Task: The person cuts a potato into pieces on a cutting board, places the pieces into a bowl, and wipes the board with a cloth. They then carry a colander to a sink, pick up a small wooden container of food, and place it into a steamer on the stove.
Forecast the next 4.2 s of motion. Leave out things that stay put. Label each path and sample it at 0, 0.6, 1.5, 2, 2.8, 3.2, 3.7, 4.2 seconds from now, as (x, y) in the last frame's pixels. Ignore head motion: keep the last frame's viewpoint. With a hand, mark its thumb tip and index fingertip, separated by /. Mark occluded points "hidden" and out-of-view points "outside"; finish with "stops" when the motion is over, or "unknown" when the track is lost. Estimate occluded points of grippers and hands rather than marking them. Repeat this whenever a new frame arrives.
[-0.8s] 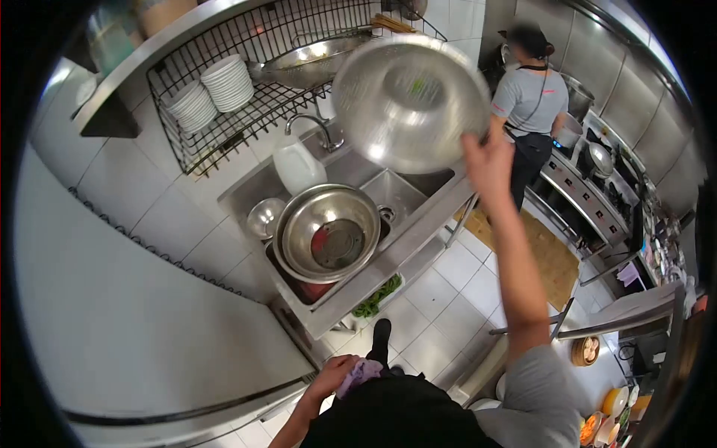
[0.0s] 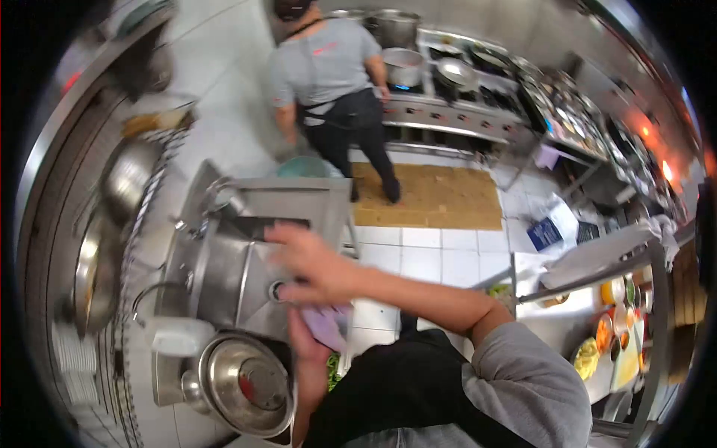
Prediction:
purple cloth: (326, 325) (503, 302) (544, 326) (544, 326) hidden hidden hidden hidden
small wooden basket of dumplings: (553, 299) (553, 299) (553, 299) (516, 280) (392, 188) (418, 161) (418, 110) (402, 77)
left hand: (285, 303)/(308, 281) (426, 231)/(424, 239) (561, 274)/(569, 275) (524, 260)/(523, 256) (383, 165)/(383, 170) (387, 128)/(390, 131) (348, 24)/(347, 21) (339, 23)/(339, 22)
right hand: (282, 287)/(271, 257) (504, 293)/(508, 291) (490, 298)/(489, 299) (521, 267)/(518, 267) (411, 191)/(406, 179) (427, 158)/(428, 149) (427, 107)/(428, 100) (404, 64)/(405, 59)

